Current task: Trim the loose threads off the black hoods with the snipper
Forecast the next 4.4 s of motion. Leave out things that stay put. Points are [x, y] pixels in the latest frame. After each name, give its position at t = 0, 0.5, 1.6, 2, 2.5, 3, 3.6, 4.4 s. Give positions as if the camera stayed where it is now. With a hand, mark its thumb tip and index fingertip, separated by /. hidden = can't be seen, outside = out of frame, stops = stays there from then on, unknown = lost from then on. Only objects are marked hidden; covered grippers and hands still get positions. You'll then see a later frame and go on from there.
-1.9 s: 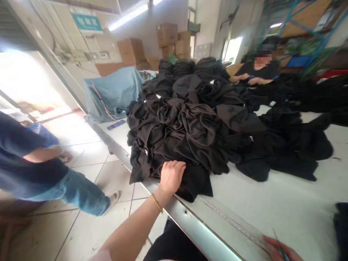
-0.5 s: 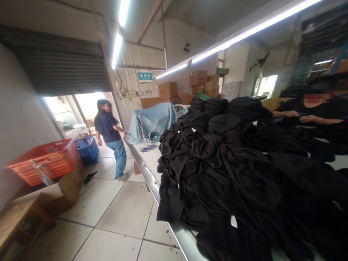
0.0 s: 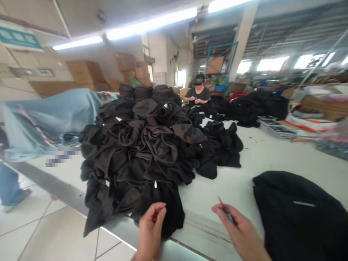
blue-handled thread snipper: [227, 212] [268, 252] [334, 260] outside [296, 250] [289, 242] [260, 239] [250, 232]
black hood with white label: [207, 164] [207, 164] [222, 179] [249, 236] [230, 241] [222, 228] [229, 237] [230, 238]
left hand: [164, 206]/[165, 204] [203, 193]/[204, 181] [234, 212]/[231, 208] [221, 200]/[232, 198] [208, 228]/[204, 215] [216, 258]/[217, 254] [228, 209]/[224, 215] [235, 221]/[235, 223]
right hand: [220, 209]/[217, 211] [262, 252]/[252, 236] [330, 256]/[319, 245] outside [283, 231]/[283, 222] [281, 234]/[279, 226] [256, 240]/[249, 222] [249, 234]/[243, 226]

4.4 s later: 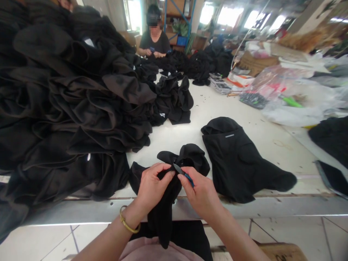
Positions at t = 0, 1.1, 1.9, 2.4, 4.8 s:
blue-handled thread snipper: [183, 174] [189, 171] [177, 167] [176, 158] [177, 178]
black hood with white label: [167, 185] [169, 182] [164, 181] [165, 181] [180, 182]
left hand: [173, 170]/[174, 171] [158, 163]/[160, 167] [154, 165]/[155, 164] [165, 176]/[160, 164] unknown
right hand: [182, 176]/[179, 172] [186, 171]/[183, 169] [174, 168]/[172, 165] [167, 164]/[172, 161] [176, 185]/[174, 172]

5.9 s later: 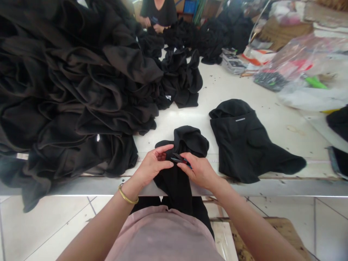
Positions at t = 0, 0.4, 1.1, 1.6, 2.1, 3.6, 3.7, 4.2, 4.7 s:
blue-handled thread snipper: [178, 159] [186, 155] [205, 138] [196, 136] [200, 152] [189, 152] [193, 149] [190, 155] [199, 143]
black hood with white label: [179, 164] [180, 166] [169, 146] [172, 162] [172, 159] [172, 162] [172, 162] [174, 162] [171, 158]
left hand: [174, 165]/[174, 146] [177, 167]/[177, 148] [164, 170]/[171, 159] [159, 151]/[160, 149] [186, 149]/[186, 148] [186, 154]/[186, 152] [186, 155]/[185, 153] [186, 155]/[185, 154] [191, 165]/[191, 158]
right hand: [178, 164]/[179, 158] [179, 160]/[181, 149] [199, 138]/[204, 135] [190, 136]/[193, 132] [201, 154]/[199, 150] [191, 155]/[190, 155] [194, 154]/[193, 153] [191, 160]/[192, 159] [196, 143]/[198, 141]

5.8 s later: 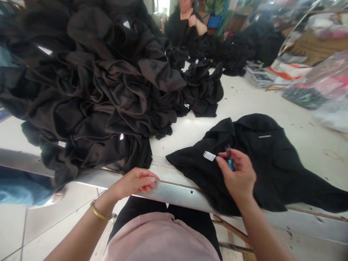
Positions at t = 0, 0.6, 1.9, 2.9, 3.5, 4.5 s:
blue-handled thread snipper: [229, 159] [194, 173] [202, 175] [201, 167] [202, 174] [197, 174]
black hood with white label: [209, 163] [212, 158] [208, 159] [205, 158] [200, 169] [200, 168]
left hand: [157, 177]/[159, 178] [157, 153]/[155, 162] [184, 161]/[181, 165] [184, 164]/[181, 155] [189, 169]/[187, 162] [192, 172]/[190, 165]
right hand: [217, 158]/[226, 149] [192, 176]/[191, 170] [200, 176]/[198, 170] [196, 168]/[198, 163] [204, 180]/[203, 171] [199, 180]/[199, 173]

